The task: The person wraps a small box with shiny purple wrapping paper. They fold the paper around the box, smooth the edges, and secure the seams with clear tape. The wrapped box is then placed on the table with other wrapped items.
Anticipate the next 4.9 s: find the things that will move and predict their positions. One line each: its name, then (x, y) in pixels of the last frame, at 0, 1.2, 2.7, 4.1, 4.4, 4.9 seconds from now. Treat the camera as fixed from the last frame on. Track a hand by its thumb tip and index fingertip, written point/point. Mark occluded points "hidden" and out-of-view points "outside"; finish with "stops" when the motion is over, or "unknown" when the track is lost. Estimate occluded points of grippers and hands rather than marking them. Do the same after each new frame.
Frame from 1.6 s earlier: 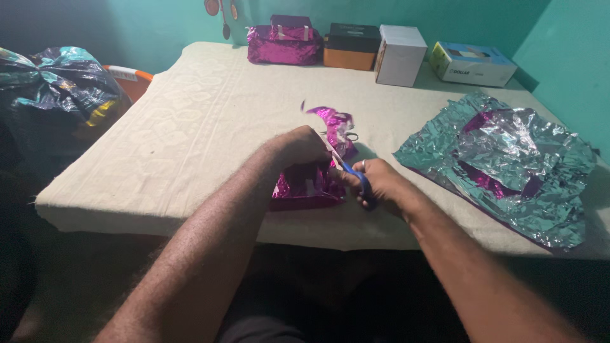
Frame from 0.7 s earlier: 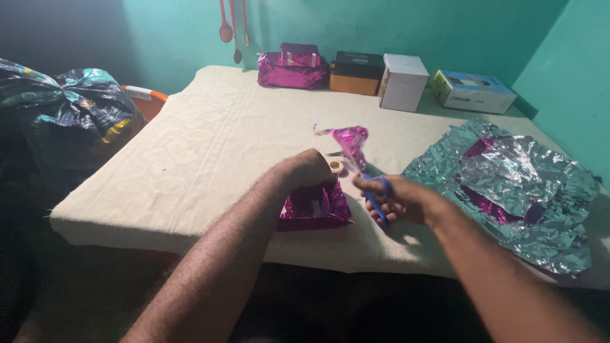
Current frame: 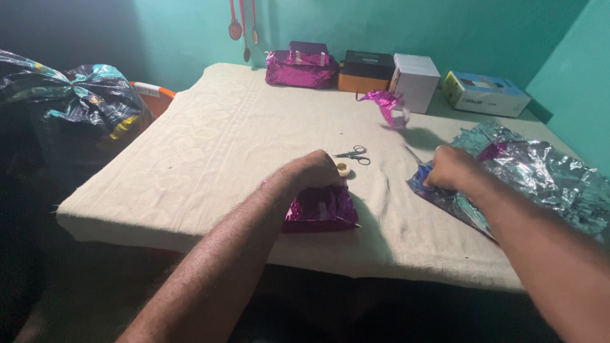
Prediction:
small box wrapped in purple foil: (320, 207) (297, 212) (320, 175) stops
left hand: (344, 184)/(329, 179) (311, 199)/(273, 183) (291, 155)/(305, 148) (304, 154)/(303, 137) (299, 156)/(290, 135) (286, 148)/(286, 130)
right hand: (426, 185)/(437, 172) (343, 200)/(355, 191) (341, 175)/(348, 163) (340, 164)/(333, 156) stops

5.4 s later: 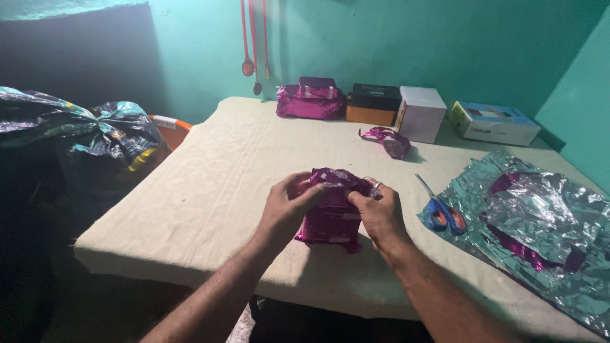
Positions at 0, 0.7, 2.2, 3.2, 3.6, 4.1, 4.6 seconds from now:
small box wrapped in purple foil: (333, 210) (335, 218) (366, 222) (371, 223) stops
left hand: (319, 187)/(314, 174) (319, 189)/(321, 192) (344, 194)/(346, 187) (348, 197)/(350, 189) (349, 195)/(352, 190) (352, 195)/(344, 193) (356, 191)/(345, 189)
right hand: (350, 193)/(347, 189) (317, 193)/(311, 188) (347, 177)/(351, 182) (355, 186)/(352, 182) (351, 189)/(346, 184) (353, 185)/(356, 180) (347, 190)/(346, 186)

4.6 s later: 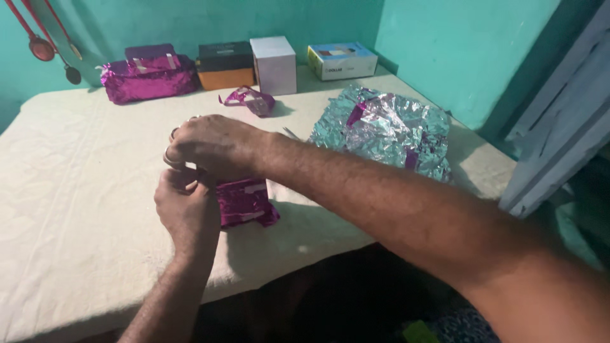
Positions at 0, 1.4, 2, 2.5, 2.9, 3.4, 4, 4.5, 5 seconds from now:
left hand: (209, 170)/(198, 171) (209, 173)/(206, 166) (212, 176)/(209, 175) (209, 174)/(215, 168) stops
right hand: (197, 171)/(193, 168) (224, 171)/(193, 148) (219, 170)/(211, 157) (217, 170)/(210, 156) (198, 144)/(199, 139) (217, 177)/(207, 151) (217, 175)/(203, 153) (218, 178)/(210, 165) (207, 123)/(204, 113)

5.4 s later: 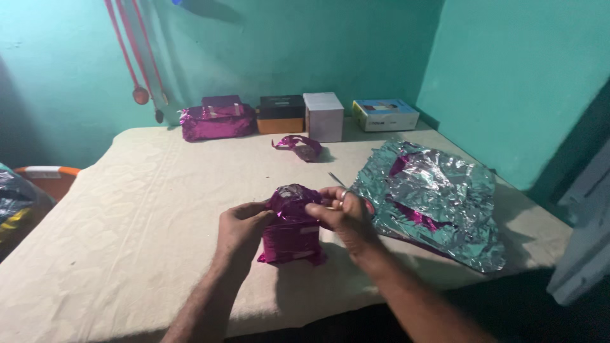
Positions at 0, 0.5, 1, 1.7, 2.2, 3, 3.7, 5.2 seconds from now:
left hand: (272, 214)/(273, 206) (274, 214)/(273, 206) (272, 214)/(272, 207) (280, 211)/(284, 207) (282, 210)/(286, 205) (282, 214)/(284, 208) stops
right hand: (316, 208)/(320, 197) (307, 206)/(313, 193) (304, 217)/(307, 196) (303, 209)/(296, 205) (312, 210)/(303, 196) (298, 207)/(310, 209) (311, 212)/(313, 202) (317, 214)/(311, 210)

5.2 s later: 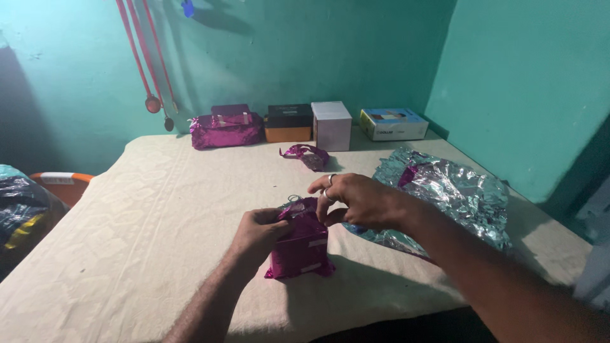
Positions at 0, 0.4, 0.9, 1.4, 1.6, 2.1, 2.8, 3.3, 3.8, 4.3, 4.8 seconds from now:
left hand: (288, 223)/(292, 217) (287, 224)/(291, 217) (289, 225)/(294, 217) (295, 223)/(299, 213) (305, 221)/(307, 209) (311, 210)/(314, 209) (305, 220)/(305, 194) (309, 216)/(311, 213) (303, 217)/(306, 215) (265, 188)/(272, 176) (280, 231)/(270, 218)
right hand: (329, 226)/(322, 222) (318, 223)/(315, 219) (316, 221)/(316, 186) (314, 217)/(318, 206) (312, 218)/(318, 205) (312, 219)/(315, 206) (320, 220)/(318, 214) (318, 222)/(313, 216) stops

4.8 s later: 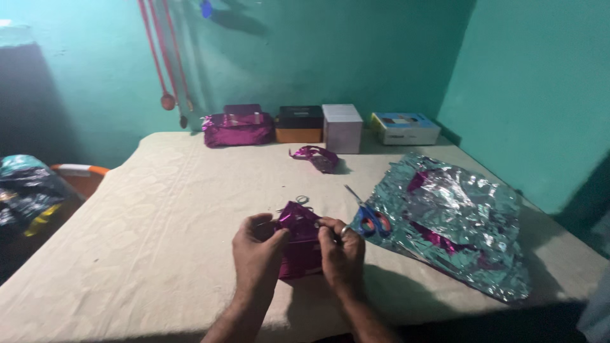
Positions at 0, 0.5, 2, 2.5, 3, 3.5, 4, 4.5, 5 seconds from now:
left hand: (285, 230)/(275, 216) (285, 229)/(280, 217) (295, 224)/(298, 218) (294, 224)/(298, 217) (294, 224)/(297, 218) (294, 225)/(298, 218) (298, 227)/(299, 210) (302, 230)/(306, 213) (300, 233)/(309, 226)
right hand: (322, 227)/(316, 220) (322, 226)/(314, 221) (325, 216)/(320, 205) (316, 231)/(324, 226) (310, 234)/(316, 230) (316, 255)/(310, 228) (313, 271)/(308, 246) (306, 274)/(309, 268) (303, 283)/(304, 280)

